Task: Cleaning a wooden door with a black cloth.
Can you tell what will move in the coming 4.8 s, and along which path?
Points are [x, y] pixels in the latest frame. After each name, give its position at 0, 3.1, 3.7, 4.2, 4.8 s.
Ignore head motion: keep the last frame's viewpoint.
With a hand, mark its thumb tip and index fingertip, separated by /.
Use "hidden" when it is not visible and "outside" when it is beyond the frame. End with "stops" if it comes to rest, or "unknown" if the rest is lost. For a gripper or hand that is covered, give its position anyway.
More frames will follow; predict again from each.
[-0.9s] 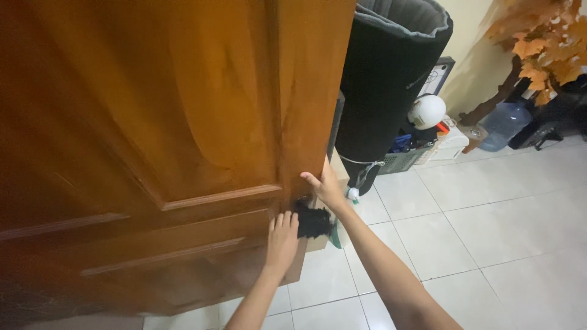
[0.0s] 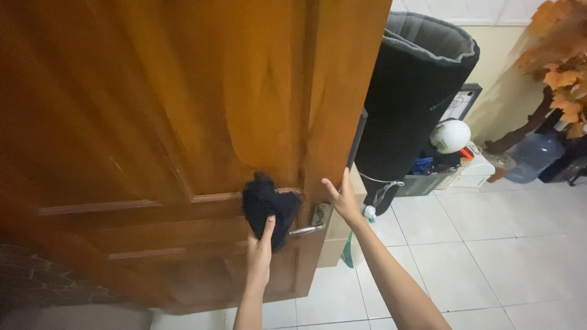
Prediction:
black cloth: [270, 210] [214, 49] outside [217, 99] [122, 107]
left hand: [271, 219]/[267, 212] outside [81, 110]/[13, 58] [134, 165]/[73, 135] [102, 180]/[37, 155]
right hand: [321, 181]/[335, 162] [212, 95]/[189, 71] outside [253, 117]/[218, 118] [164, 126]/[115, 137]

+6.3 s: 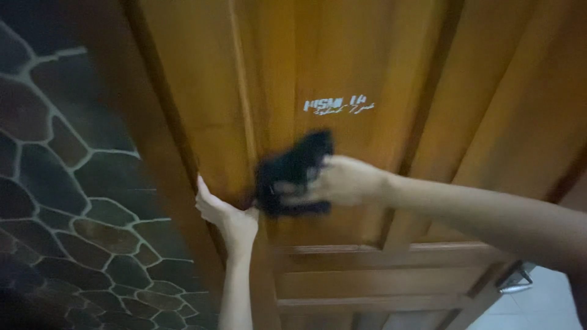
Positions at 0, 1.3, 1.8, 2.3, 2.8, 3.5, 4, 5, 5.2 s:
black cloth: [292, 176] [382, 44] [357, 136] [324, 241] [445, 113] [514, 87] [478, 203] outside [518, 95]
left hand: [261, 194]/[199, 178] [260, 188]/[193, 178] [261, 188]/[193, 179] [258, 191]/[191, 181] [257, 191]/[192, 181] [253, 188]/[186, 185] [265, 205]/[225, 212] [446, 193]/[441, 171] [442, 195]/[440, 172]
right hand: [321, 194]/[294, 193] [359, 96]/[340, 60] [353, 164]/[337, 146] [337, 245]/[312, 244] [403, 144]/[410, 121] [469, 116]/[492, 84] [481, 216]/[464, 202] outside [526, 138]/[511, 120]

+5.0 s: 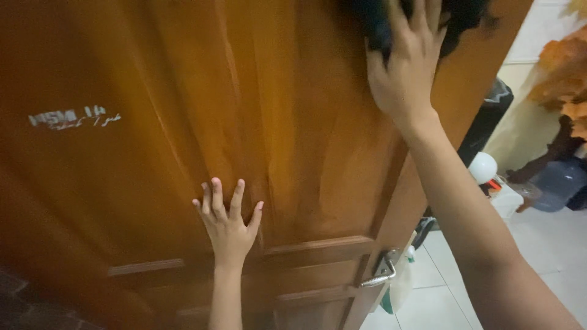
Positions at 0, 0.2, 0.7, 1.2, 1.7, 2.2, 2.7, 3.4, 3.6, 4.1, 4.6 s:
black cloth: [417, 18] [309, 102] [445, 48] [386, 246] [411, 184] [373, 236] [265, 260] [235, 245] [214, 231] [137, 203] [76, 19]
left hand: [262, 203]/[240, 182] [259, 205]/[239, 183] [260, 206]/[238, 184] [261, 202]/[242, 182] [260, 206]/[237, 185] [225, 261]/[202, 242] [142, 302]/[119, 281] [66, 257]/outside [67, 237]/outside [60, 234]/outside [62, 237]/outside
right hand: [384, 47]/outside [325, 145]/[304, 128] [432, 86]/[420, 55] [395, 266]/[381, 248] [395, 205]/[410, 180] [357, 255]/[364, 232] [241, 271]/[262, 256] [230, 253]/[265, 229] [210, 234]/[249, 211] [140, 242]/[96, 222] [94, 73]/[24, 30]

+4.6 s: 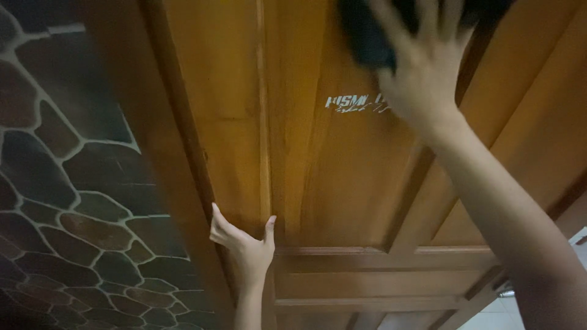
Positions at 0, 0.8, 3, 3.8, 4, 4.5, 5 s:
black cloth: [413, 20] hidden hidden [407, 92] [311, 237] [293, 81] [273, 221]
left hand: [274, 217]/[214, 207] [273, 222]/[212, 212] [282, 183]/[215, 153] [269, 193]/[210, 162] [235, 226]/[209, 205] [213, 248]/[209, 230] [208, 255]/[200, 236]

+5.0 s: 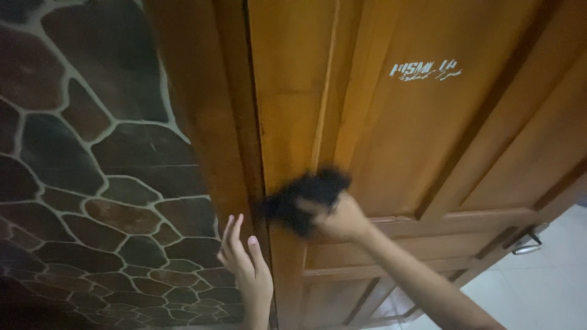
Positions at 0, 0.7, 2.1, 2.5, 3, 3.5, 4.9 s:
black cloth: [305, 199] [358, 204] [458, 192] outside [506, 176] [515, 177] [454, 222]
left hand: [250, 237]/[237, 219] [305, 230]/[293, 201] [405, 222]/[407, 192] [471, 188]/[485, 159] [477, 167]/[490, 146] [474, 166]/[488, 145] [474, 173]/[489, 149]
right hand: [311, 213]/[301, 201] [361, 216]/[352, 205] [450, 209]/[447, 193] outside [508, 189]/[511, 174] [505, 188]/[502, 171] [452, 243]/[471, 215]

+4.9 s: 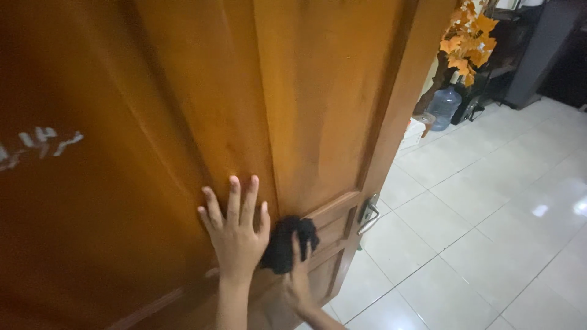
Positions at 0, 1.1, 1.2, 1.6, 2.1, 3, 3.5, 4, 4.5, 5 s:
black cloth: [290, 243] [318, 238] [302, 248] outside outside [8, 323] outside [163, 251] [211, 177] [302, 117]
left hand: [261, 206]/[255, 183] outside outside outside outside [20, 329]/[45, 297] outside [167, 259]/[193, 227] [244, 190]/[248, 150] [316, 131]/[341, 82]
right hand: [295, 264]/[300, 231] [305, 242]/[319, 237] [289, 253]/[305, 247] outside outside [40, 194]/[28, 135] [75, 186]/[43, 139] [280, 143]/[267, 116] [392, 96]/[418, 68] [411, 100]/[385, 105]

